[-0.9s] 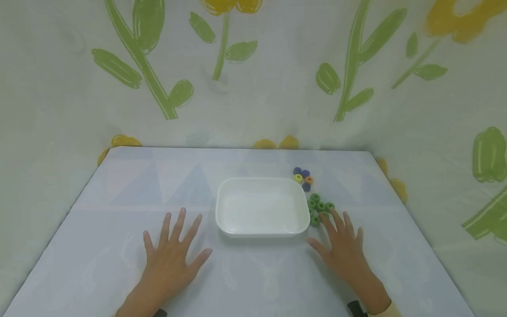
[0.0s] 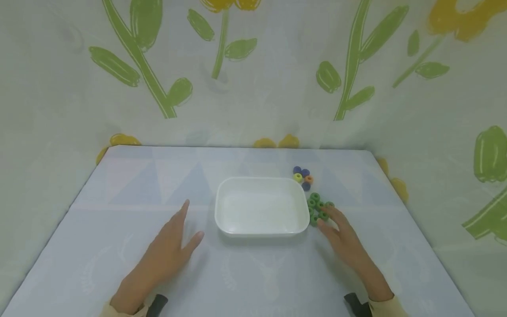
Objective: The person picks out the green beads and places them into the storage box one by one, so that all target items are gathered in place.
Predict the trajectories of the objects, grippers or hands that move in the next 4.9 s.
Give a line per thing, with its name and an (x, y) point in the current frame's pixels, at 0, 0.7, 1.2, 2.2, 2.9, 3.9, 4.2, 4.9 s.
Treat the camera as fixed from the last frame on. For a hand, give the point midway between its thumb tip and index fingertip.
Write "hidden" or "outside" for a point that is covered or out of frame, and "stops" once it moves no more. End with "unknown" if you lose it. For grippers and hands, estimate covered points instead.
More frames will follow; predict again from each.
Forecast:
green bead: (323, 216) (323, 216) (323, 216) (323, 214) (322, 214) (320, 204) (289, 200) (245, 219)
left hand: (193, 216) (211, 213) (213, 212) stops
right hand: (320, 214) (333, 210) (330, 215) (324, 217) (324, 217) (319, 207) (289, 202) (245, 222)

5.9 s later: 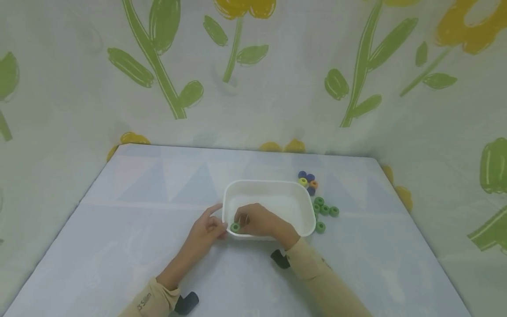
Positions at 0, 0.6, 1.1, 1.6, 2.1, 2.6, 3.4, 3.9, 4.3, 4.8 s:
right hand: (234, 230) (236, 227) (264, 214) (304, 219) (325, 224) (326, 227) stops

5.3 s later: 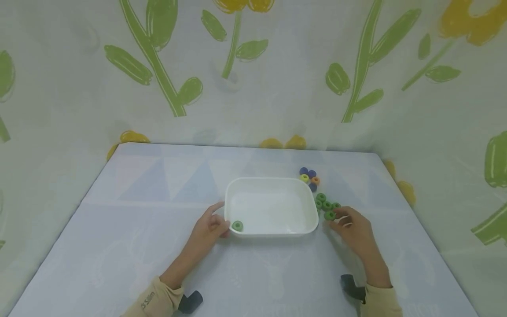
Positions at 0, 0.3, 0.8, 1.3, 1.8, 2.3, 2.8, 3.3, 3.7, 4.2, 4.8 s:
green bead: (330, 215) (332, 209) (313, 204) (279, 209) (255, 215) (250, 216) (240, 216) stops
right hand: (330, 218) (332, 212) (312, 207) (277, 213) (255, 219) (249, 219) (242, 217) (239, 217) (241, 216) (258, 204) (313, 193)

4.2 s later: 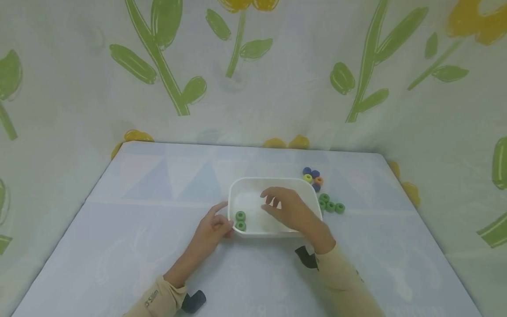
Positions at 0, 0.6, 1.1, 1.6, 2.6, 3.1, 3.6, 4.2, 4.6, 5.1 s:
green bead: (340, 208) hidden hidden (339, 207) (340, 207) (340, 207) (339, 207) (341, 207) (344, 205) (346, 199)
right hand: (261, 204) (317, 193) (334, 201) (340, 208) (342, 209) (340, 209) (340, 210) (341, 210) (345, 208) (346, 201)

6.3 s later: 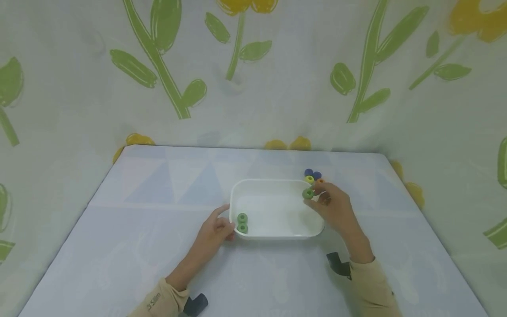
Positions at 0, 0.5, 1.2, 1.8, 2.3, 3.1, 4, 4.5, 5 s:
green bead: (308, 194) (283, 202) (262, 216) (256, 211) (248, 210) (242, 208) stops
right hand: (308, 197) (282, 205) (261, 217) (255, 213) (249, 213) (243, 213) (271, 201) (315, 198) (332, 206)

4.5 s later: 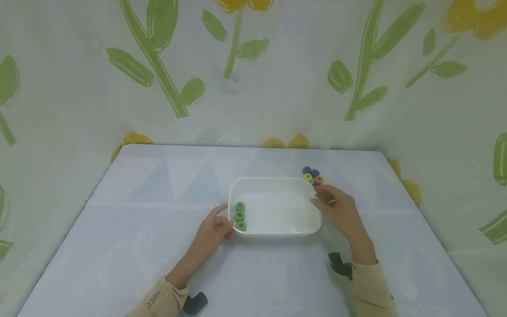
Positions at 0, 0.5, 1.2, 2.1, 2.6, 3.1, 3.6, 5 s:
green bead: hidden hidden (332, 205) (332, 205) (331, 205) (331, 205) (334, 205) (332, 194)
right hand: (313, 196) (329, 203) (333, 207) (333, 207) (332, 208) (333, 208) (333, 208) (332, 196)

